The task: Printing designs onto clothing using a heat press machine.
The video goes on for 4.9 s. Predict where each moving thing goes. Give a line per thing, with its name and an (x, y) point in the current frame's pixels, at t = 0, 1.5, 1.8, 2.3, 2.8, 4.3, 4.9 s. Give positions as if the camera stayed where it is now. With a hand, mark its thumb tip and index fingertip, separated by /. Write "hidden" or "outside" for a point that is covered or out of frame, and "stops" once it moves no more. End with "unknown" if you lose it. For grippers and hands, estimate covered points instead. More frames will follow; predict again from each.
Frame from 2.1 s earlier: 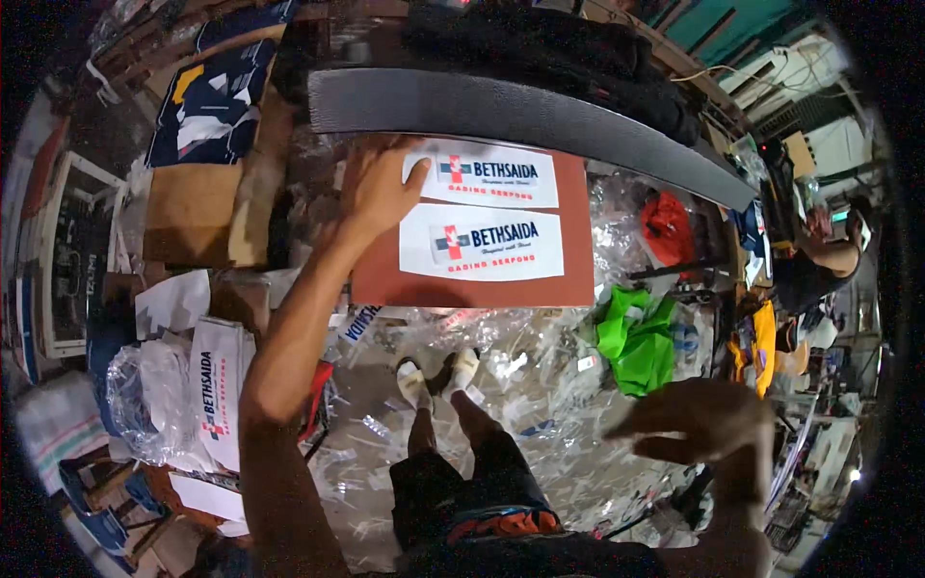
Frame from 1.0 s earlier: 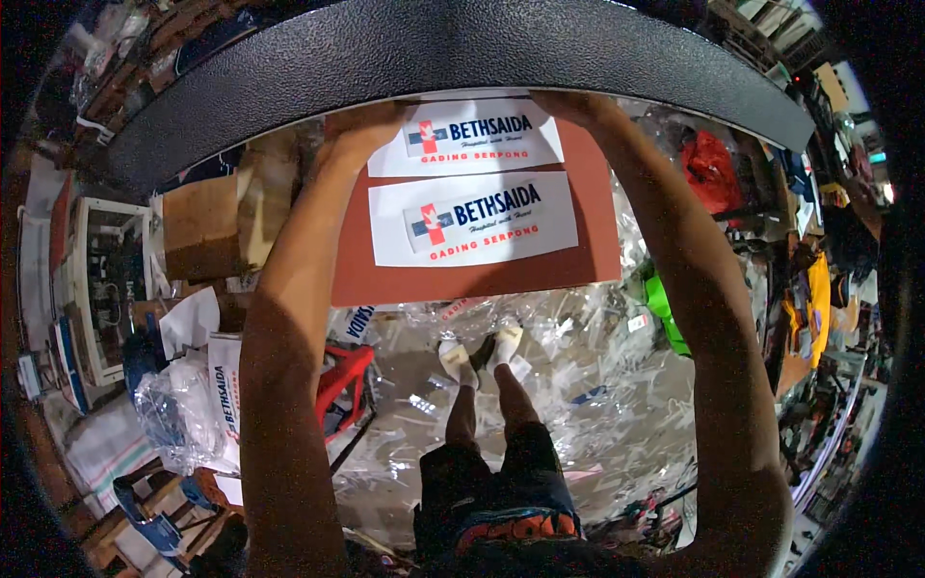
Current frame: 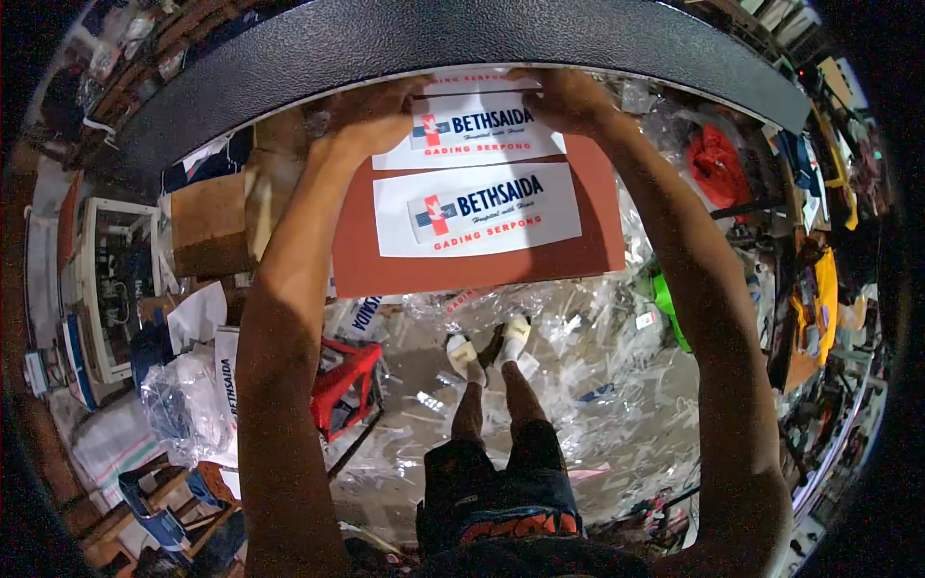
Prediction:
left hand: (413, 109)/(423, 82) (421, 110)/(407, 84) (416, 106)/(415, 85) (407, 105)/(397, 81) (407, 104)/(414, 85) (404, 149)/(413, 128) (424, 174)/(429, 162)
right hand: (531, 95)/(513, 73) (536, 102)/(530, 75) (536, 102)/(519, 76) (531, 101)/(522, 66) (538, 104)/(527, 74) (550, 145)/(531, 118) (555, 162)/(537, 144)

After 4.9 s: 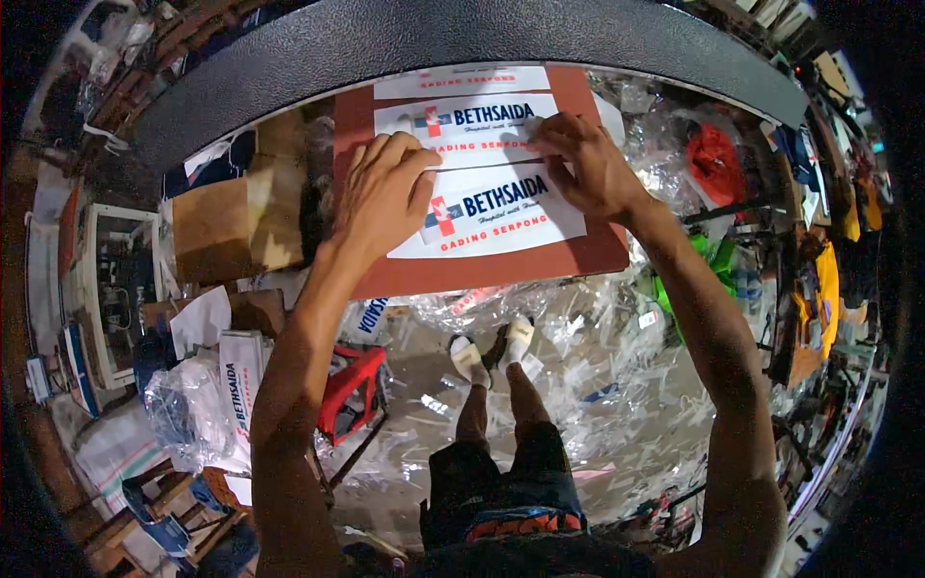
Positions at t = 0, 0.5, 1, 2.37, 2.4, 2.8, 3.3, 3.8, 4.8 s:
left hand: (428, 176)/(433, 164) (434, 174)/(436, 150) (419, 155)/(417, 135) (427, 157)/(419, 135) (427, 157)/(420, 136) (429, 163)/(421, 145) (426, 159)/(420, 140) (395, 205)/(388, 173) (420, 235)/(418, 220)
right hand: (557, 163)/(539, 145) (559, 161)/(538, 140) (554, 145)/(539, 118) (552, 146)/(534, 119) (552, 146)/(534, 120) (553, 150)/(536, 126) (554, 150)/(536, 122) (593, 196)/(576, 169) (570, 229)/(557, 195)

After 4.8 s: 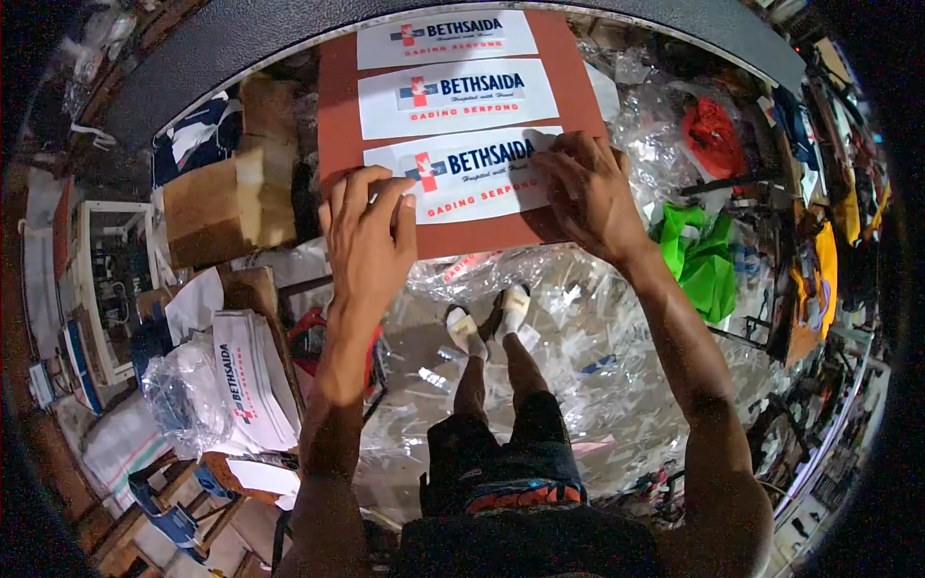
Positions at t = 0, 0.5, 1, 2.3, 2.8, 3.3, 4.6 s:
left hand: (407, 201)/(405, 186) (407, 199)/(404, 179) (426, 225)/(426, 208) (426, 225)/(424, 208) (424, 224)/(423, 208) (413, 213)/(409, 191) (405, 218)/(400, 201)
right hand: (562, 193)/(547, 157) (560, 193)/(548, 161) (565, 221)/(545, 183) (567, 215)/(552, 183) (567, 214)/(552, 187) (565, 192)/(549, 164) (574, 208)/(563, 174)

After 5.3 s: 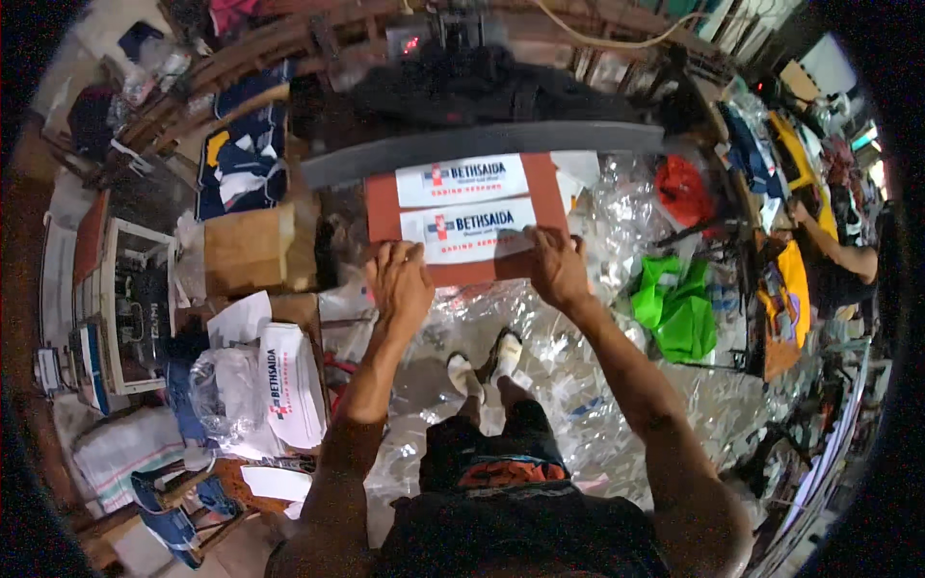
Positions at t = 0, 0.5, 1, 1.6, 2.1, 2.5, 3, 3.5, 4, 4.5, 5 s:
black heat press lid with lever: (477, 110) (477, 110) (477, 110) (477, 110) (477, 110) (477, 110) (473, 122) (462, 184) (463, 183) (469, 187) (465, 211)
left hand: (419, 266)/(420, 247) (427, 261)/(422, 238) (402, 380)/(399, 386) (395, 397)/(396, 397) (400, 455)/(406, 456) (385, 437)/(396, 438) (396, 442)/(404, 445) (390, 400)/(387, 403) (427, 322)/(429, 307) (547, 238)/(532, 213) (521, 271)/(514, 238)
right hand: (538, 263)/(532, 230) (530, 249)/(532, 212) (680, 120)/(679, 119) unknown

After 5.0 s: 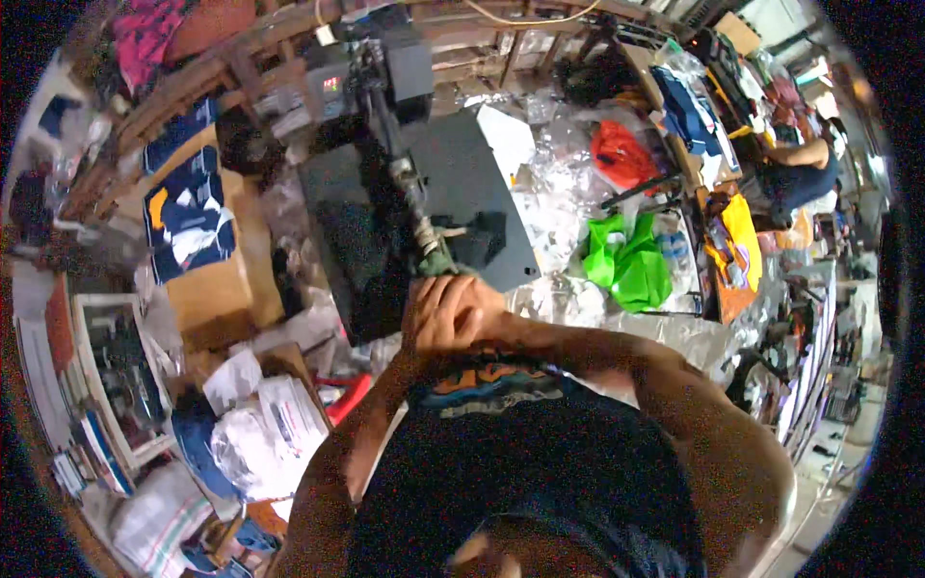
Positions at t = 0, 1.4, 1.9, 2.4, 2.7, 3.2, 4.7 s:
black heat press lid with lever: (412, 224) (428, 224) (425, 230) (424, 245) (427, 243) (432, 261) (451, 239)
left hand: (476, 300)/(466, 272) (475, 272)/(456, 247) (469, 261)/(451, 248) (473, 268)/(457, 254) (475, 270)/(458, 255) (476, 273)/(458, 255) (470, 203)/(454, 204)
right hand: (443, 310)/(441, 296) (472, 334)/(473, 309) (504, 354)/(504, 331) (466, 410)/(462, 389) (434, 444)/(426, 423) (466, 494)/(452, 476) (414, 348)/(431, 317)

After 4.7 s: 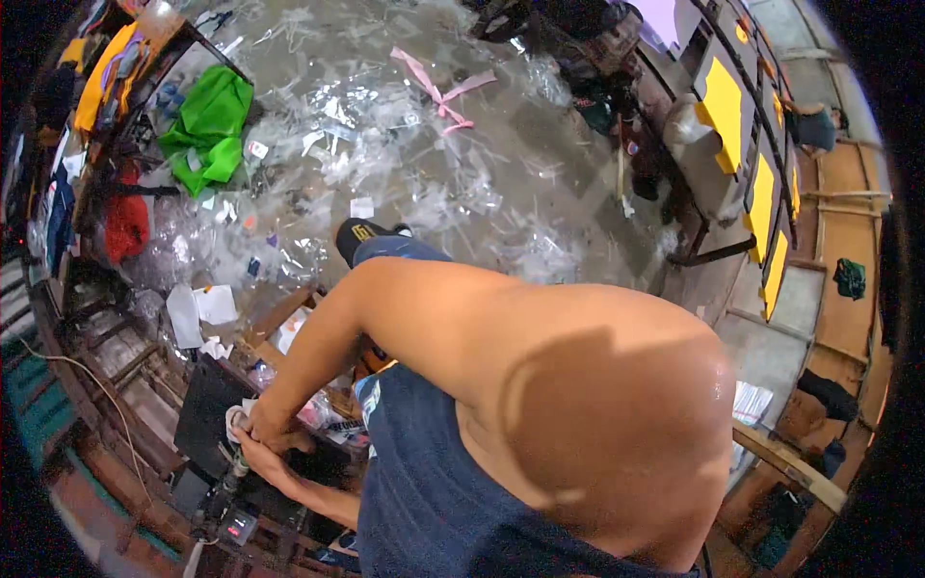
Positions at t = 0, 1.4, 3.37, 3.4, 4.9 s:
black heat press lid with lever: (238, 441) (241, 438) (266, 475) (269, 475) (263, 468)
left hand: (219, 412)/(232, 406) (235, 427)/(264, 429) (239, 447)/(245, 442) (239, 446)/(246, 442) (243, 441)/(252, 440)
right hand: (316, 438)/(290, 430) (296, 439)/(249, 447) (257, 407)/(251, 418) (260, 406)/(252, 419) (273, 400)/(261, 425)

